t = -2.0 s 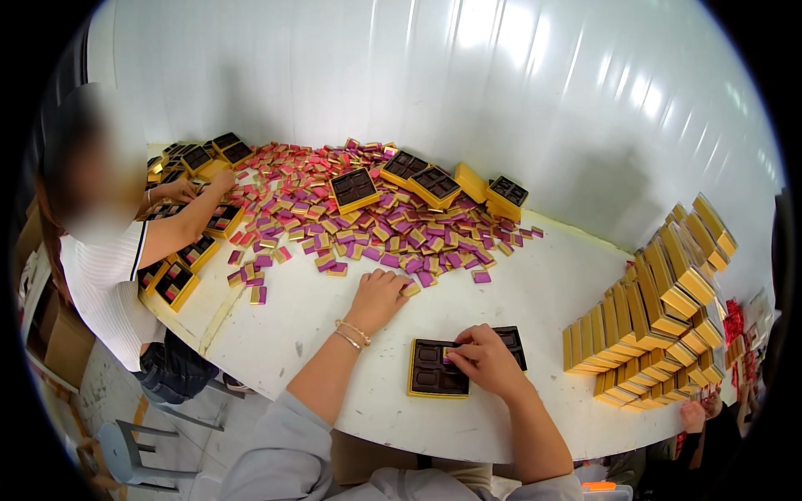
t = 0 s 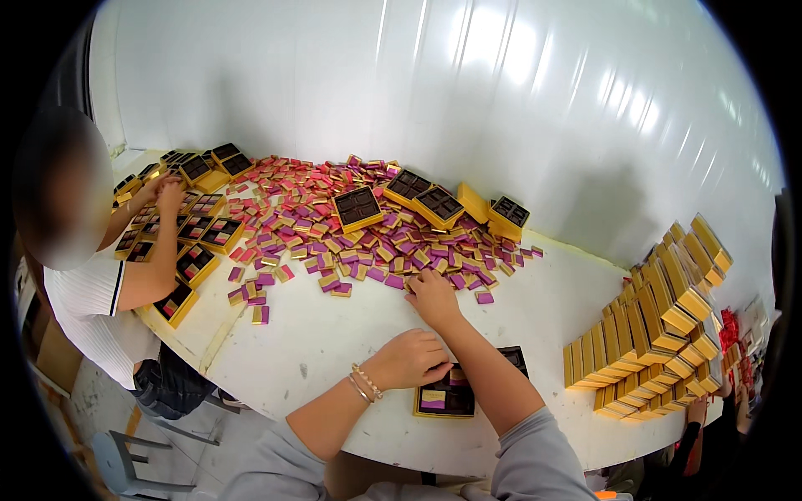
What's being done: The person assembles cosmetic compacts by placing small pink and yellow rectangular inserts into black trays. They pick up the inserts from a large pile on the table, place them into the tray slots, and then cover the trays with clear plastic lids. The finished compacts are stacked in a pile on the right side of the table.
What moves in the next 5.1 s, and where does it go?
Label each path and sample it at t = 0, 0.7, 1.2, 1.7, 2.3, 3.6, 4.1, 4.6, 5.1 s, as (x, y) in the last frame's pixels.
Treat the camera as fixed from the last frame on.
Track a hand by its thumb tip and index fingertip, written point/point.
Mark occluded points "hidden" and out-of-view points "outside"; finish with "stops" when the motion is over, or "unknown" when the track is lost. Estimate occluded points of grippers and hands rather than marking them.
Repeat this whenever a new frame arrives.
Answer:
gold box with black tray: (510, 366) (510, 366) (510, 366) (510, 366) (510, 366) (507, 374) (503, 373) (503, 372) (493, 372)
purple and gold insert: (412, 287) (509, 340) (519, 372) (516, 374) (509, 368) (513, 361) stops
purple and gold insert: (484, 297) (484, 297) (484, 297) (484, 297) (484, 297) (484, 297) (492, 304) (511, 365) (491, 383)
left hand: (448, 365)/(437, 365) (444, 361)/(435, 361) (440, 357)/(436, 356) (509, 381)/(522, 368) (503, 381)/(504, 361) (489, 398)/(490, 368) (488, 398)/(489, 366) (485, 396)/(489, 358) (487, 396)/(489, 368)
right hand: (407, 298)/(412, 285) (510, 346)/(516, 339) (526, 376)/(534, 376) (515, 376)/(531, 371) (516, 370)/(522, 360) (505, 340)/(506, 327) (490, 308)/(492, 296) (510, 365)/(508, 352) (496, 378)/(502, 377)

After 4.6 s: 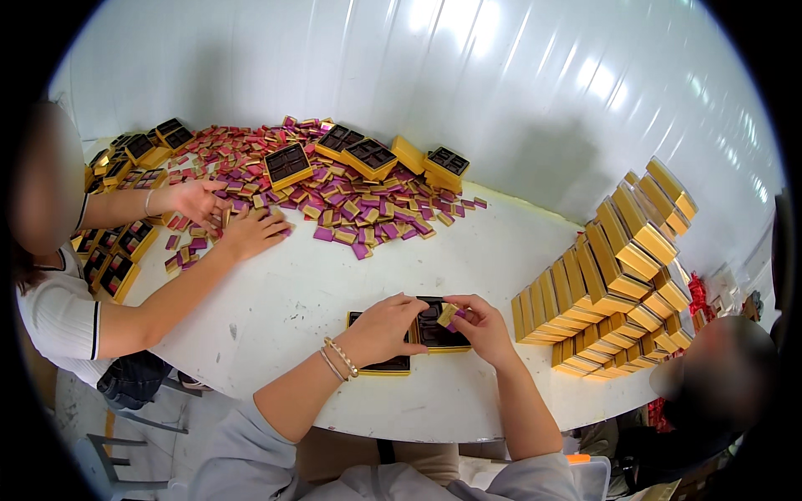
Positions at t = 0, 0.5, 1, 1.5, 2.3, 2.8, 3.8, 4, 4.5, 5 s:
purple and gold insert: (449, 316) (429, 336) stops
pink and gold insert: hidden hidden hidden hidden hidden hidden (434, 311) (429, 319) (392, 354) (391, 356)
pink and gold insert: hidden hidden hidden hidden hidden hidden (423, 301) (382, 291) stops
empty gold box with black tray: (288, 165) (288, 165) (288, 165) (288, 165) (288, 165) (293, 182) (290, 191) stops
left hand: (424, 350)/(424, 308) (426, 350)/(426, 320) (424, 337)/(423, 314) (259, 225)/(245, 209) (246, 179)/(245, 176) (266, 173)/(262, 174) (424, 310)/(426, 310) (383, 289)/(390, 281) (371, 289)/(369, 284) (374, 298)/(375, 288)
right hand: (448, 316)/(445, 302) (434, 331)/(440, 329) (442, 323)/(444, 320) (476, 290)/(472, 297) (475, 293)/(472, 303) (473, 294)/(472, 301) (439, 318)/(439, 304) (434, 322)/(433, 306) (399, 359)/(398, 345) (390, 379)/(394, 356)

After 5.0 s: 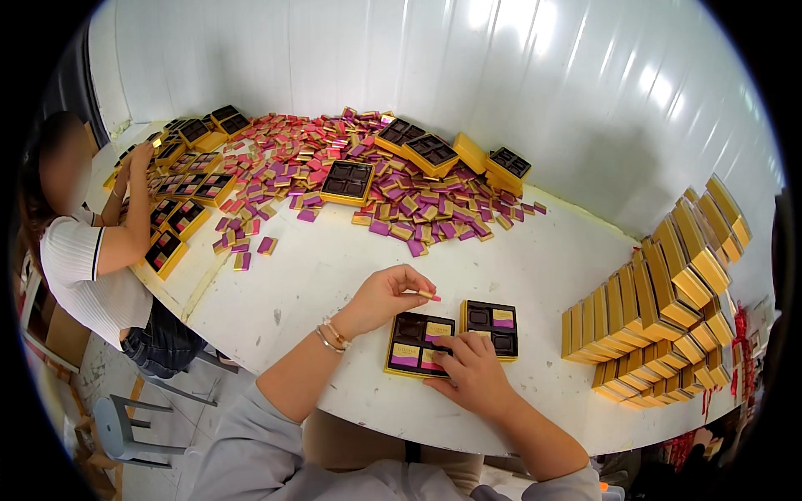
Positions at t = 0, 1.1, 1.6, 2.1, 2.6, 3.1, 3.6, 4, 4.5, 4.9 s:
pink and gold insert: (427, 294) (408, 328) stops
pink and gold insert: hidden hidden hidden (279, 248) (402, 246) (480, 316) stops
left hand: (425, 298)/(427, 288) (407, 329)/(414, 319) (360, 285)/(359, 275) (269, 236)/(263, 231) (388, 261)/(387, 236) (466, 327)/(471, 313) (471, 351)/(478, 311) (481, 346)/(474, 302) (478, 360)/(482, 316) (470, 328)/(469, 288)
right hand: (430, 383)/(437, 360) (431, 378)/(437, 356) (434, 379)/(442, 356) (433, 378)/(438, 355) (496, 326)/(502, 318) (515, 308)/(516, 304) (504, 314)/(508, 310) stops

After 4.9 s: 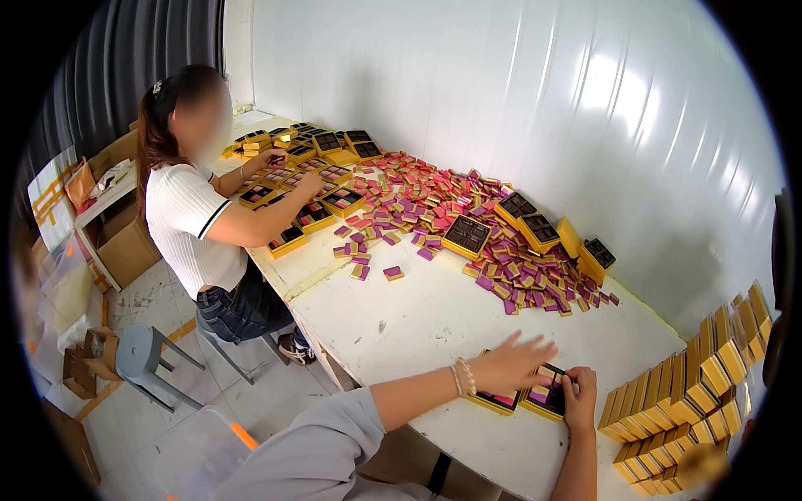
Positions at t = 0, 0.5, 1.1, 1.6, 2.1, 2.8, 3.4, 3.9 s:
pink and gold insert: hidden hidden hidden (499, 295) (567, 382) (554, 399) (553, 397) (550, 404)
left hand: (538, 378)/(545, 347) (462, 280)/(461, 270) (470, 270)/(466, 264) (502, 308)/(504, 301) (550, 378)/(558, 370) (529, 408)/(544, 372) (532, 405)/(544, 369) (518, 413)/(545, 380)
right hand: (563, 379)/(568, 377) (564, 376)/(566, 376) (565, 376)/(566, 374) (566, 375)/(571, 369) (567, 380)/(573, 363) (552, 401)/(553, 384) (547, 423)/(559, 391) outside

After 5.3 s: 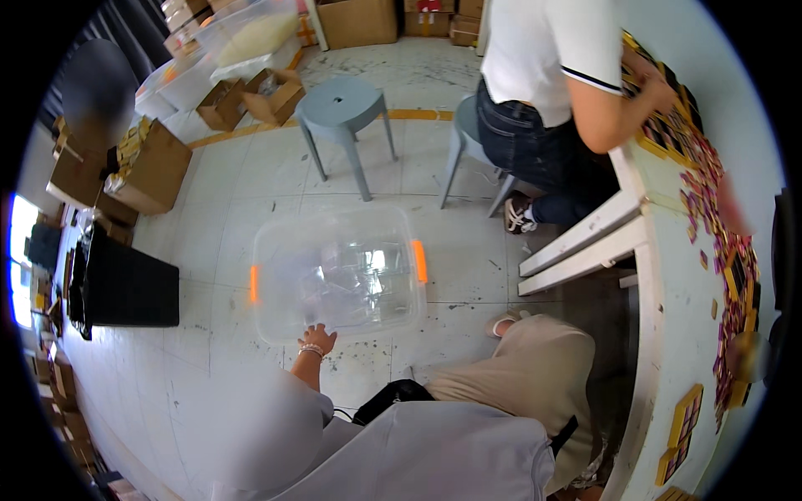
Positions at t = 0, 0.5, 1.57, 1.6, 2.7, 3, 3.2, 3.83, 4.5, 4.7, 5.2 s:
clear plastic lid: hidden hidden hidden hidden (457, 229) (685, 380) (718, 431) (689, 447) (700, 446) (704, 467) (677, 451)
clear plastic lid: hidden hidden hidden hidden (460, 225) (695, 378) (726, 432) (695, 447) (706, 434) (724, 422) (723, 356)
stack of clear plastic lids: hidden hidden hidden hidden (454, 235) (690, 395) (720, 444) (690, 455) (705, 434) stops
left hand: (335, 337)/(321, 325) (346, 294)/(325, 295) (346, 307)/(343, 305) (348, 311)/(343, 306) (445, 268)/(436, 255) (672, 390)/(682, 374) (721, 429)/(717, 421) (697, 448)/(691, 433) (714, 429)/(706, 423) (739, 401)/(731, 407) (733, 323)/(729, 335)
right hand: (481, 320)/(496, 303) (458, 306)/(472, 294) (461, 309)/(468, 300) (461, 309)/(468, 300) (567, 434)/(567, 416) outside outside outside (696, 455)/(697, 460) (697, 480)/(694, 482) (675, 482)/(672, 483)

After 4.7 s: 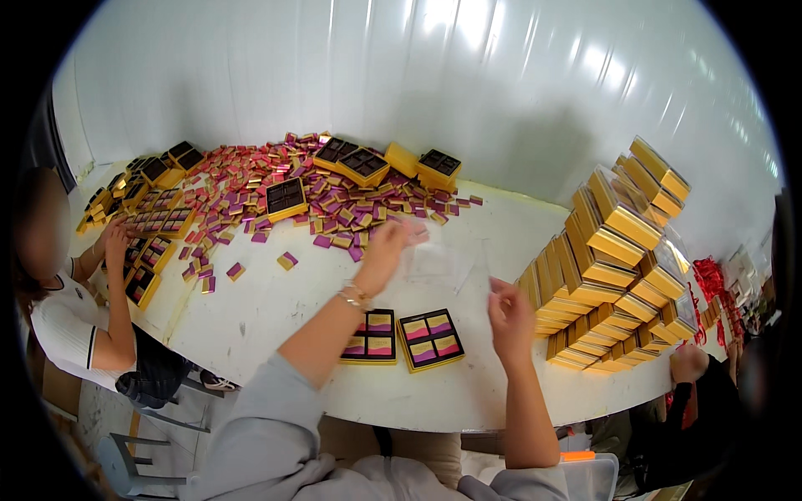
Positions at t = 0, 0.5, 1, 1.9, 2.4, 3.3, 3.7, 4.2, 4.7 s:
gold box with black tray: (368, 338) (368, 338) (368, 338) (368, 338) (368, 338) (380, 332) (367, 336) (695, 332) (697, 293)
gold box with black tray: (430, 339) (430, 339) (429, 338) (443, 329) stops
purple and gold insert: (380, 323) (380, 323) (380, 323) (380, 323) hidden hidden hidden hidden (701, 284)
clear plastic lid: (484, 269) (431, 329) (429, 335) (444, 327) stops
clear plastic lid: (424, 248) (332, 259) (334, 259) (367, 295) (358, 330) (380, 330) (367, 333) (700, 332) (701, 287)
left hand: (402, 223)/(409, 234) (300, 239)/(307, 252) (303, 240)/(309, 254) (350, 265)/(355, 284) (345, 265)/(344, 285) (367, 306)/(365, 306) (358, 299)/(362, 303) (360, 300)/(367, 304) (365, 303)/(371, 305)
right hand: (488, 294)/(492, 296) (468, 338)/(468, 343) (421, 367)/(435, 332) (392, 362)/(406, 300) (372, 364)/(344, 315) (377, 368)/(371, 328) (368, 368)/(366, 339) (662, 377)/(696, 352) (691, 327)/(705, 295)

